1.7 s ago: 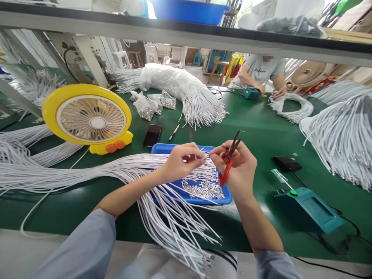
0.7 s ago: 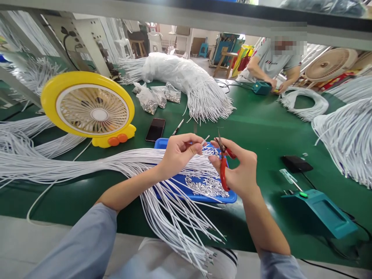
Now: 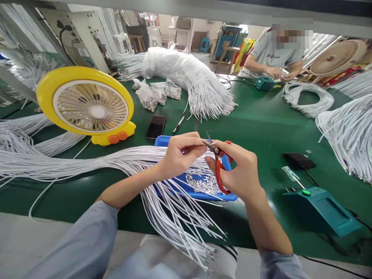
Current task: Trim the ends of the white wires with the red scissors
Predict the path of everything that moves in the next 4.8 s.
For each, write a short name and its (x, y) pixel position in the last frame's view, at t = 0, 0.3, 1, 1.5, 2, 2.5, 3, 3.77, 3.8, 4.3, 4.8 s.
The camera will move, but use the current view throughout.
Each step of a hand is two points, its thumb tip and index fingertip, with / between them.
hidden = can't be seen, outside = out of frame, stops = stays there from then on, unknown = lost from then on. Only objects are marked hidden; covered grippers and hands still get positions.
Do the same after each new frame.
red-handled scissors: (218, 157) (220, 155) (241, 161) (228, 159) (236, 154) (237, 158) (235, 182) (277, 161) (283, 161) (313, 160) (256, 157)
white wire: (205, 145) (206, 142) (215, 155) (210, 151) (213, 152) (214, 152) (225, 182) (163, 261) stops
white wire: hidden hidden hidden hidden hidden hidden hidden (207, 172) (204, 168) (211, 166) (214, 155)
left hand: (209, 147)/(215, 151) (206, 143)/(210, 144) (219, 160)/(218, 158) (213, 152)/(210, 153) (216, 153)/(216, 157) (215, 153)/(212, 153) (223, 186)/(224, 183) (200, 177)/(201, 181) (196, 172)/(197, 176) (208, 169)/(205, 172) (215, 159)/(221, 161)
right hand: (208, 158)/(208, 144) (210, 155)/(212, 141) (217, 156)/(226, 146) (214, 155)/(218, 146) (214, 150)/(223, 139) (216, 156)/(223, 145) (226, 178)/(228, 172) (253, 150)/(262, 143) (256, 148)/(266, 142) (279, 141)/(289, 135) (228, 150)/(239, 141)

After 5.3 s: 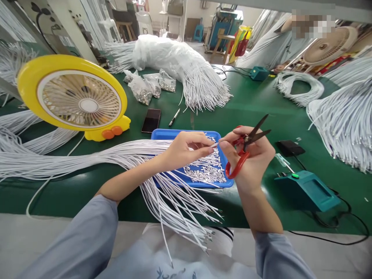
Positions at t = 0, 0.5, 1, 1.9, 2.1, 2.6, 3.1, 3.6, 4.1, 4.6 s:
red-handled scissors: (244, 145) (243, 144) (226, 147) (217, 147) (217, 147) (244, 139) (235, 146) (233, 144) (236, 141) (238, 137)
white wire: (213, 146) (206, 136) (203, 136) (203, 137) (203, 137) (205, 133) (212, 146) (210, 146) (208, 140) (211, 143)
left hand: (217, 150)/(217, 151) (208, 138)/(210, 141) (207, 135)/(209, 141) (204, 138)/(213, 141) (204, 140)/(211, 144) (207, 136)/(209, 136) (213, 149)/(212, 149) (220, 149)/(208, 148) (216, 145)/(208, 143) (215, 145)/(215, 149)
right hand: (218, 143)/(232, 131) (219, 140)/(227, 131) (209, 144)/(213, 128) (208, 147)/(206, 135) (207, 148)/(205, 135) (224, 136)/(227, 123) (213, 143)/(219, 128) (212, 141)/(219, 130) (213, 139)/(222, 130) (214, 138)/(222, 129)

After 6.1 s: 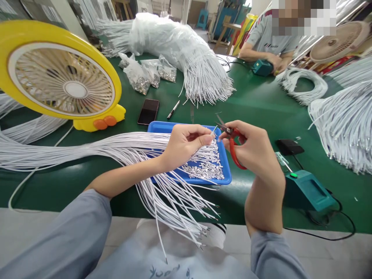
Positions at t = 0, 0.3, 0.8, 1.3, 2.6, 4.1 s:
red-handled scissors: (231, 136) (245, 133) (254, 142) (246, 147) (261, 141) (251, 159)
white wire: (213, 133) (214, 135) (218, 142) (217, 144) (215, 135) (218, 140)
left hand: (215, 138)/(215, 142) (217, 142)/(215, 142) (225, 151)/(214, 146) (227, 149)/(216, 148) (218, 140)/(216, 142) (222, 146)/(219, 147)
right hand: (223, 141)/(221, 132) (223, 131)/(231, 122) (222, 140)/(233, 131) (219, 145)/(229, 135) (231, 137)/(240, 122) (224, 141)/(235, 148)

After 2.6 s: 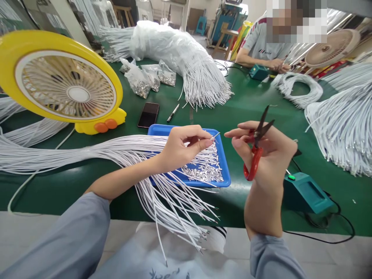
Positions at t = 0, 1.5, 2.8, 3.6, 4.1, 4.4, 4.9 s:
red-handled scissors: (256, 143) (247, 161) (224, 142) (219, 144) (218, 144) (219, 143) (221, 141)
white wire: (213, 138) (215, 143) (205, 126) (204, 131) (202, 129) (203, 128) (205, 127)
left hand: (215, 142)/(214, 144) (219, 148)/(217, 150) (211, 129)/(210, 133) (213, 138)/(209, 138) (206, 133)/(204, 138) (205, 132)/(205, 135) (206, 131)/(208, 134)
right hand: (228, 140)/(236, 126) (221, 144)/(232, 150) (212, 142)/(215, 128) (209, 143)/(210, 135) (207, 146)/(212, 140) (208, 144)/(216, 142) (207, 140)/(215, 128)

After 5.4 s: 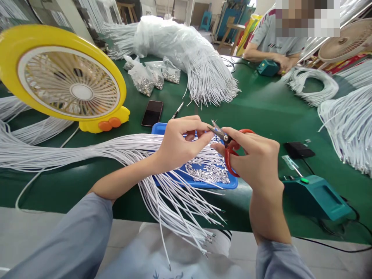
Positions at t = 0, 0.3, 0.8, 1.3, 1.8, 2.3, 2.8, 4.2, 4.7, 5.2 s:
red-handled scissors: (227, 143) (227, 143) (226, 145) (287, 146) (343, 204) (270, 209) (271, 211) (271, 212) (270, 209) (267, 209)
white wire: (212, 129) (210, 129) (209, 128) (220, 139) (242, 253) hidden hidden hidden hidden hidden
white wire: hidden hidden hidden hidden hidden hidden hidden hidden (175, 147) (227, 160)
left hand: (212, 134)/(216, 136) (209, 131)/(211, 138) (209, 132)/(211, 138) (223, 144)/(224, 147) (231, 258)/(227, 256) (231, 204)/(222, 199) (170, 157)/(167, 160) (165, 155)/(170, 157) (173, 152)/(177, 148) (225, 164)/(224, 163)
right hand: (215, 143)/(221, 132) (214, 145)/(221, 137) (214, 147)/(225, 142) (256, 137)/(267, 118) (337, 197)/(306, 178) (273, 204)/(261, 195) (272, 204)/(260, 194) (272, 204)/(260, 194) (268, 200)/(260, 193) (261, 199)/(258, 194)

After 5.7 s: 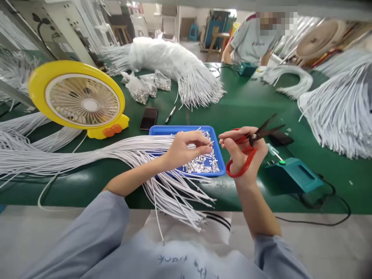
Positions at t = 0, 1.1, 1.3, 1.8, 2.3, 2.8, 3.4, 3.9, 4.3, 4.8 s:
red-handled scissors: (251, 144) (226, 129) (229, 127) (234, 127) (228, 127) (221, 129) (209, 132) (209, 133) (208, 133) (221, 130)
white wire: (210, 144) (204, 131) (204, 129) (203, 130) (203, 130) (198, 124) (195, 120) (195, 123) (195, 124) (189, 112)
left hand: (215, 149)/(211, 149) (206, 133)/(204, 134) (205, 132)/(204, 132) (205, 130)/(206, 135) (207, 130)/(206, 136) (203, 126)/(202, 129) (199, 120)/(198, 126) (199, 123)/(200, 128) (198, 126)/(201, 130) (193, 115)/(194, 117)
right hand: (227, 136)/(238, 132) (205, 130)/(215, 123) (208, 128)/(216, 122) (212, 125)/(222, 120) (206, 128)/(216, 122) (206, 126)/(209, 114) (201, 134)/(202, 123) (200, 135)/(200, 123) (200, 135)/(200, 124) (210, 128)/(210, 125)

